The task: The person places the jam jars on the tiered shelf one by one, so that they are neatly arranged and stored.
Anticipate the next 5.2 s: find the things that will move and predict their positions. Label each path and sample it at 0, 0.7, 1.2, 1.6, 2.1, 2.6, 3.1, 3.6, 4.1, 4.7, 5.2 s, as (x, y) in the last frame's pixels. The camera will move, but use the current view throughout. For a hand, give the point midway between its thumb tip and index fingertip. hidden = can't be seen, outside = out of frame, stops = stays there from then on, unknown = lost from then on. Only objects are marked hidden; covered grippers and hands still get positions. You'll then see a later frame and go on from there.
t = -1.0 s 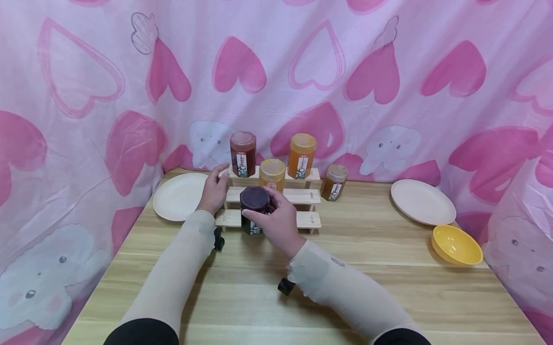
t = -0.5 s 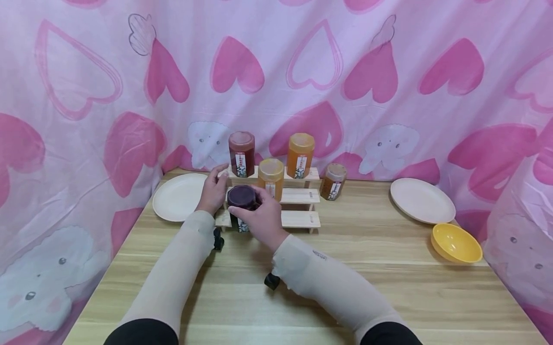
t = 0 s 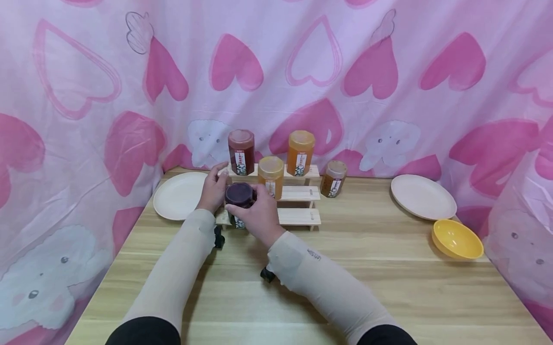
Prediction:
right hand: (235, 196) (235, 195) (235, 194) (235, 194) (235, 195) (237, 196) (256, 195) (312, 172) (339, 165) stops

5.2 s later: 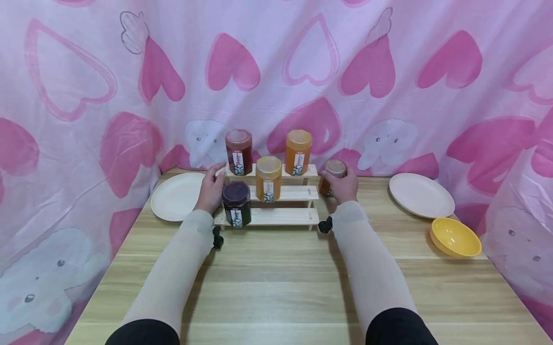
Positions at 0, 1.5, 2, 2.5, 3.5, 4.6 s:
amber brown jam jar: (332, 178) (326, 196) (305, 205) (299, 207) stops
right hand: (334, 166) (327, 179) (304, 193) (299, 197) stops

